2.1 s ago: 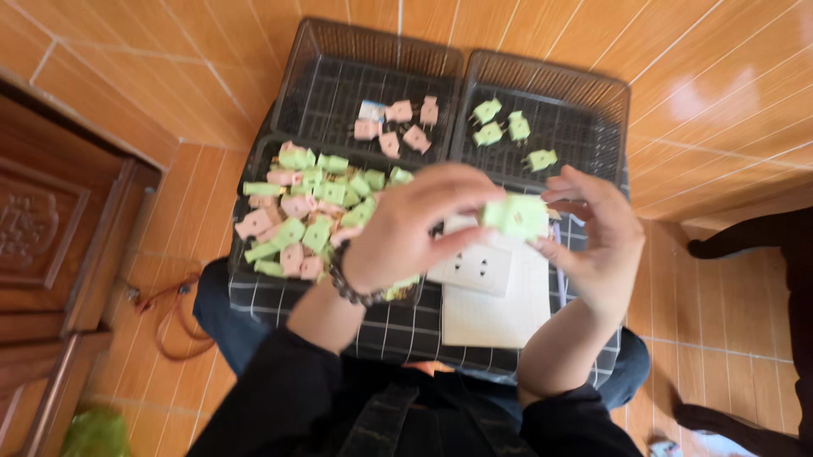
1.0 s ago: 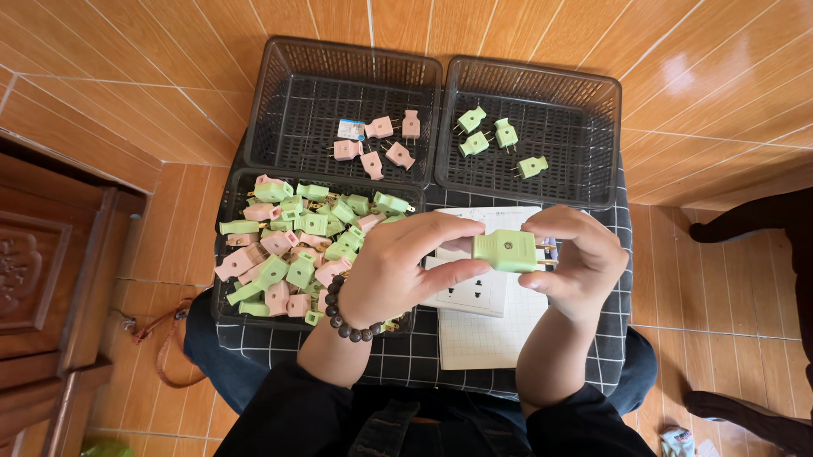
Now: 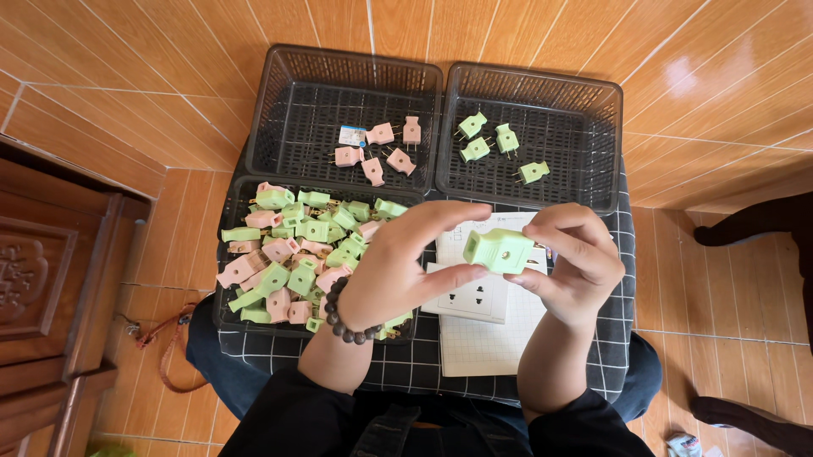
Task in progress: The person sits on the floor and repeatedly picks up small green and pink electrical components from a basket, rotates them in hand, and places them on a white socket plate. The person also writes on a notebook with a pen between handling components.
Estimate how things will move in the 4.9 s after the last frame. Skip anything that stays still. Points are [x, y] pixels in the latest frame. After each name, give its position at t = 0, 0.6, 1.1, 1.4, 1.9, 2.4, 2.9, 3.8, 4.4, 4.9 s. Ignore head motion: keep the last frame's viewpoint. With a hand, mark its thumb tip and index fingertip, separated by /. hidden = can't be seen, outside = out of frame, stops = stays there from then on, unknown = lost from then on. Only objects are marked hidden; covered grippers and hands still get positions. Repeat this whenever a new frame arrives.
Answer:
green two-pin plug: [500, 251] [496, 243] [493, 246] [491, 261] [486, 250] [489, 252] [492, 245] [492, 259] [486, 243] [501, 245]
left hand: [482, 268]/[490, 210] [493, 263]/[501, 214] [489, 262]/[493, 218] [498, 281]/[482, 250] [487, 262]/[493, 225] [492, 281]/[481, 228] [480, 258]/[485, 220] [489, 277]/[499, 235] [484, 262]/[503, 219] [474, 253]/[495, 219]
right hand: [505, 272]/[527, 232] [483, 263]/[499, 219] [502, 255]/[514, 223] [505, 289]/[504, 258] [492, 272]/[507, 244] [501, 277]/[508, 238] [502, 258]/[521, 230] [472, 253]/[490, 233] [482, 257]/[508, 213] [499, 266]/[528, 223]

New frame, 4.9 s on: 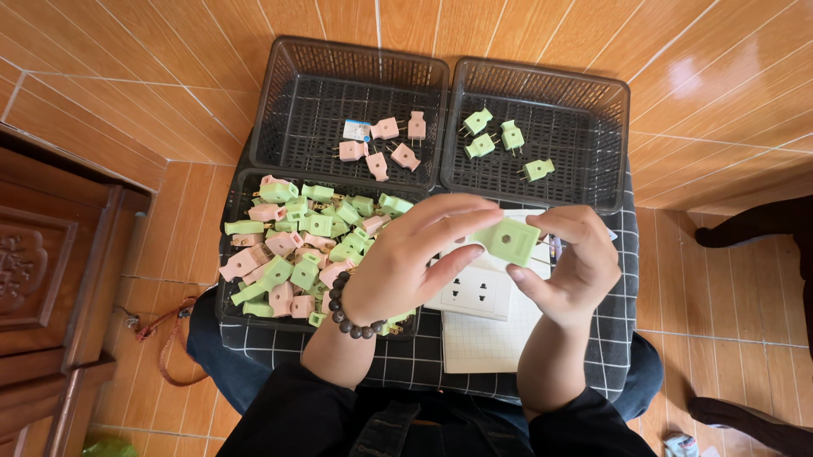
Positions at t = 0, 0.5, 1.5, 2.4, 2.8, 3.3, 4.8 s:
green two-pin plug: [507, 240] [508, 243] [497, 252] [491, 253] [488, 264] [493, 255] [497, 249]
left hand: [480, 248]/[503, 213] [480, 259]/[492, 215] [487, 266]/[500, 227] [489, 265]/[499, 234] [499, 291]/[494, 247] [499, 279]/[497, 227] [491, 276]/[495, 226]
right hand: [504, 262]/[533, 219] [510, 272]/[526, 227] [500, 268]/[521, 222] [515, 265]/[525, 226] [518, 277]/[513, 248] [520, 272]/[521, 236] [517, 279]/[510, 239]

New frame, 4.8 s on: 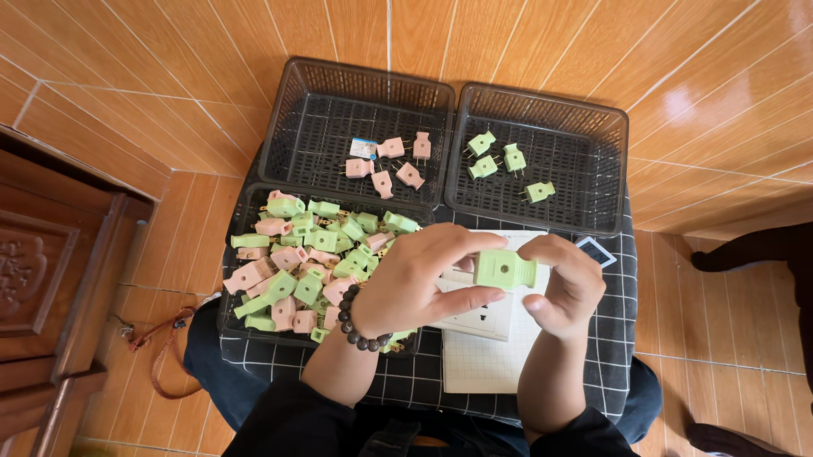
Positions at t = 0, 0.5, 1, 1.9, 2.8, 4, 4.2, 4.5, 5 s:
green two-pin plug: [503, 269] [505, 254] [499, 252] [505, 267] [455, 294] hidden hidden [489, 287] [493, 282]
white socket plate: [471, 314] [471, 314] [471, 314] [471, 314] [472, 303] [477, 297] stops
left hand: [498, 295]/[503, 247] [488, 273]/[502, 259] [483, 267]/[494, 217] [497, 294]/[495, 213] [455, 314]/[446, 292] [471, 286]/[468, 290] [473, 285]/[469, 290] [481, 295]/[494, 282] [482, 280]/[487, 274]
right hand: [522, 299]/[515, 259] [515, 273]/[512, 240] [511, 264]/[514, 232] [509, 283]/[519, 250] [471, 331]/[469, 278] [467, 325]/[477, 271] [468, 327]/[478, 275] [470, 324]/[482, 273] [478, 326]/[491, 268]

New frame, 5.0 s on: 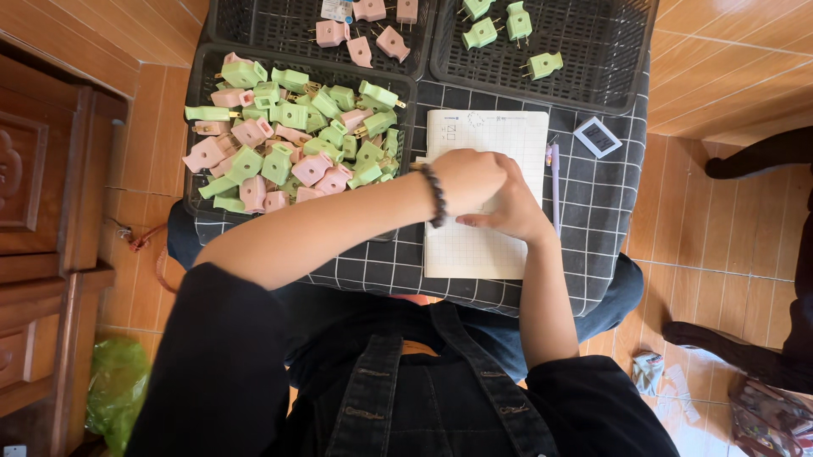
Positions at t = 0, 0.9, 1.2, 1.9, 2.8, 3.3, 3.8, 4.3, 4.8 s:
green two-pin plug: [478, 175] [488, 163] [479, 189] hidden [506, 73] [516, 58] stops
white socket plate: [462, 193] [456, 193] [464, 194] [454, 198] [453, 193] [450, 191] [450, 191] [450, 191] [448, 203]
light purple pen: [555, 190] [555, 190] [555, 190] [555, 190] [552, 199] [550, 203] [611, 192] [562, 158] [510, 155]
left hand: [467, 175]/[473, 168] [493, 191]/[495, 159] [477, 194]/[483, 190] [455, 230]/[463, 170] [528, 85]/[511, 65] [489, 270]/[516, 245] [468, 291]/[478, 287] [457, 302]/[489, 285] [456, 302]/[488, 285]
right hand: [460, 222]/[478, 162] [456, 223]/[472, 160] [456, 224]/[470, 167] [458, 235]/[474, 174] [469, 205]/[490, 156] [540, 196]/[557, 200] [576, 220]/[582, 222] [520, 133]/[522, 139] [462, 161]/[457, 164]

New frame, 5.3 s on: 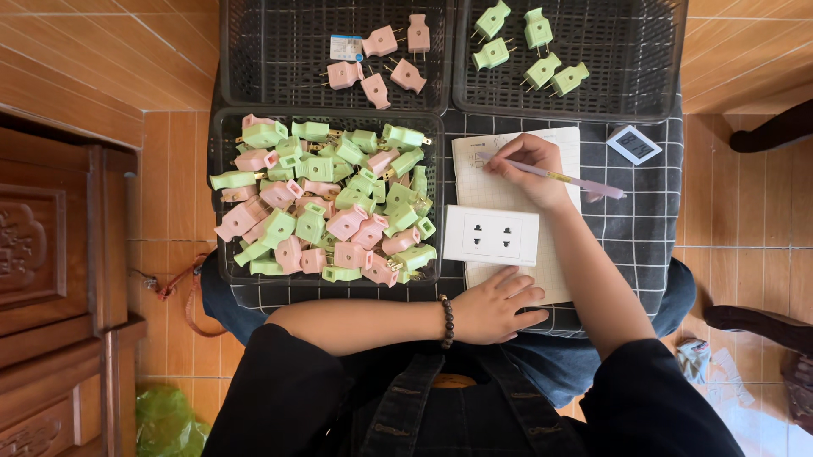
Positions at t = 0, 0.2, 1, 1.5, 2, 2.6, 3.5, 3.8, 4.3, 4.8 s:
green two-pin plug: [264, 133] [264, 133] [264, 133] [264, 133] [264, 133] [264, 133] [300, 125] [319, 120] [580, 235] [571, 225]
light purple pen: [556, 176] [555, 175] [559, 176] [553, 177] [602, 192] [622, 218] [621, 231] stops
left hand: [509, 332]/[543, 313] [508, 333]/[541, 313] [508, 333]/[540, 313] [507, 333]/[540, 313] [508, 335]/[541, 314] [517, 352]/[536, 330] [275, 127]/[282, 134] [305, 135]/[318, 106] [553, 284]/[559, 233] [540, 236]/[568, 189]
right hand: [488, 163]/[495, 158] [492, 156]/[506, 156] [502, 155]/[509, 169] [499, 157]/[505, 169] [528, 158]/[537, 160] [609, 227]/[637, 253] [620, 234]/[626, 243] [661, 214]/[670, 217] [606, 281]/[710, 195] [569, 259]/[612, 204]

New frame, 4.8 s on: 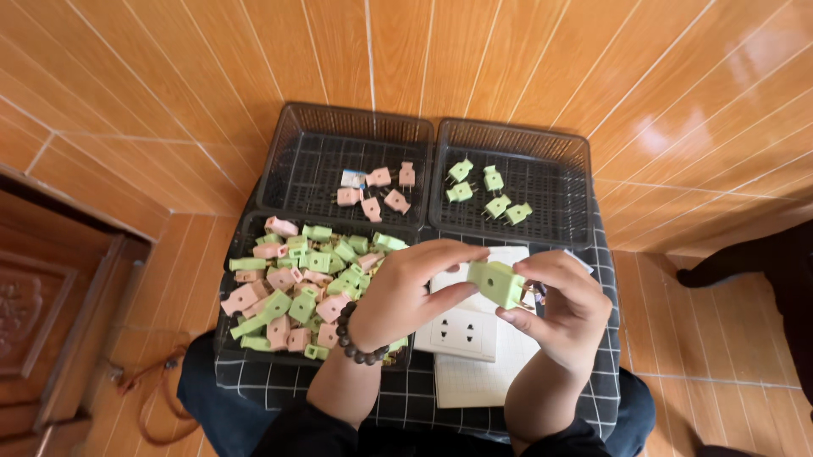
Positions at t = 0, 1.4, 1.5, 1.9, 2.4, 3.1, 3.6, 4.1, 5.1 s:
green two-pin plug: [498, 283] [486, 278] [488, 277] [477, 276] [477, 272] [479, 281] [481, 280] [484, 276] [484, 268]
left hand: [472, 284]/[485, 250] [464, 278]/[475, 250] [463, 288]/[472, 257] [479, 294]/[484, 252] [480, 291]/[482, 246] [480, 298]/[482, 257] [484, 305]/[478, 262] [481, 285]/[482, 248] [470, 280]/[474, 247]
right hand: [498, 308]/[519, 266] [490, 301]/[509, 265] [496, 296]/[513, 261] [487, 296]/[498, 255] [480, 292]/[488, 258] [486, 302]/[496, 274] [498, 299]/[501, 279] [494, 303]/[506, 273] [498, 280]/[506, 249]

